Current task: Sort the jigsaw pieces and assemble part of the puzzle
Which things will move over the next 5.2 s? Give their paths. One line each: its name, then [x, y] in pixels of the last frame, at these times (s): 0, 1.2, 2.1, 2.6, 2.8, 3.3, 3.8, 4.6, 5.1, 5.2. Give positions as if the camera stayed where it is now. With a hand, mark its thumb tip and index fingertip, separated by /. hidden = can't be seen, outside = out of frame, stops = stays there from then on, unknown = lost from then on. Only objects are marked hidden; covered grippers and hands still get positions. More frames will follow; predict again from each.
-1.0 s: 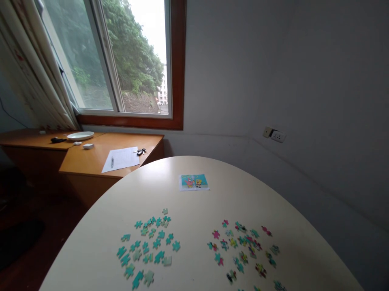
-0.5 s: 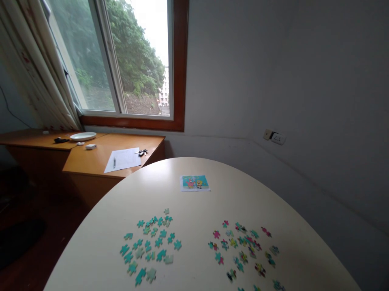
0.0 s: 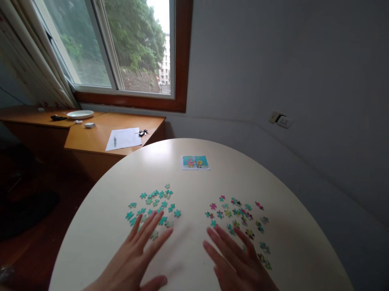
pile of teal jigsaw pieces: [153, 209] [159, 187] stops
pile of multicolored jigsaw pieces: [237, 220] [237, 220] [237, 220] [243, 216] [241, 209] [240, 200] [235, 198] [233, 218] [230, 220] [231, 222]
left hand: [162, 280]/[171, 238] [161, 196]/[160, 180] [236, 288]/[230, 223] [246, 231]/[236, 197] [246, 223]/[238, 194] [240, 207]/[236, 186] [235, 200]/[228, 186] [232, 218]/[227, 201] [226, 213]/[223, 199] [213, 206]/[211, 194]
right hand: [217, 278]/[205, 259] [158, 191]/[163, 177] [256, 289]/[265, 248] [240, 220]/[248, 199] [238, 213]/[242, 196] [240, 203]/[243, 186] [231, 199]/[233, 185] [229, 214]/[225, 196] [230, 208]/[228, 192] [237, 204]/[233, 190]

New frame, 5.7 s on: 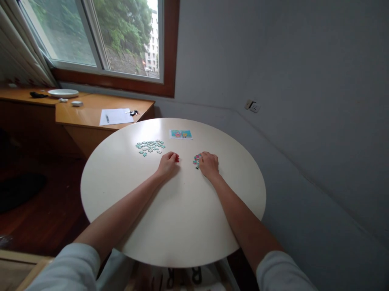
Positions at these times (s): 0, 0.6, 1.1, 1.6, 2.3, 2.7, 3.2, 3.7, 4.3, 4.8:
magenta jigsaw piece: hidden hidden hidden hidden hidden [191, 163] [183, 167] [182, 170] [175, 162] [178, 162]
left hand: [176, 154]/[178, 158] [175, 159]/[176, 162] [173, 159]/[174, 160] [170, 157]/[172, 158] [170, 157]/[171, 157] [171, 157]/[170, 158] [185, 169]/[183, 162] [186, 168]/[183, 166] [177, 163]/[176, 160] [178, 162]/[176, 161]
right hand: [201, 156]/[198, 156] [193, 160]/[192, 158] [191, 162]/[188, 161] [191, 162]/[188, 161] [190, 166]/[187, 167] [191, 166]/[186, 160] [180, 169]/[181, 162] [184, 164]/[184, 160] [195, 165]/[193, 160] [192, 170]/[190, 167]

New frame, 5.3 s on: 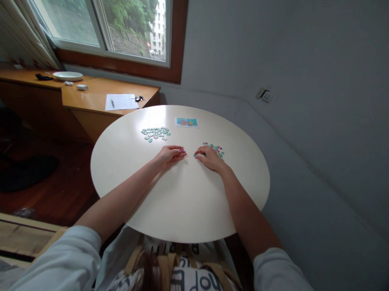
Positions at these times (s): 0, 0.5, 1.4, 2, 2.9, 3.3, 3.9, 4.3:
green patterned jigsaw piece: [196, 155] [197, 156] [190, 153] [188, 153] stops
left hand: [183, 151]/[183, 148] [182, 152]/[183, 149] [185, 152]/[184, 151] [189, 153]/[186, 153] [189, 154]/[187, 154] [188, 154]/[187, 154] [190, 153]/[185, 155] [188, 154]/[184, 157]
right hand: [196, 157]/[194, 156] [194, 158]/[193, 156] [189, 153]/[190, 151] [185, 153]/[188, 151] stops

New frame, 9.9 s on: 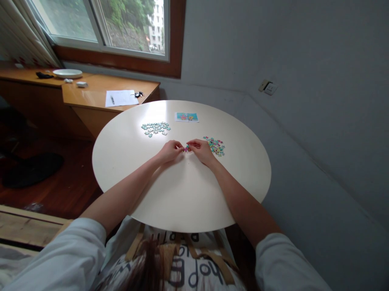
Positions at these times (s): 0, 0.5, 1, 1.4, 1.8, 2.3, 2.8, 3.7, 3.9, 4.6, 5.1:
green patterned jigsaw piece: [188, 148] [190, 146] [189, 147] [193, 147] [214, 137] [213, 139] [197, 146] stops
left hand: [184, 148]/[183, 152] [184, 149]/[184, 152] [184, 149]/[184, 153] [184, 147]/[183, 151] [184, 145]/[181, 149] [180, 147]/[177, 151] [181, 148]/[176, 152] [178, 146]/[178, 150] [179, 145]/[177, 149] stops
right hand: [188, 146]/[186, 144] [189, 144]/[188, 142] [188, 144]/[186, 143] [192, 144]/[189, 143] [212, 134]/[211, 133] [208, 137]/[211, 137] [196, 146]/[195, 144] [222, 141]/[219, 139] [222, 142]/[219, 141] [218, 146]/[217, 145] [215, 146]/[215, 145]

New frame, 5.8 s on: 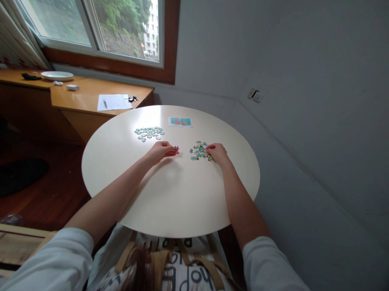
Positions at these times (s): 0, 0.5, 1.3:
right hand: [206, 151]/[206, 149] [208, 149]/[207, 146] [212, 141]/[212, 140]

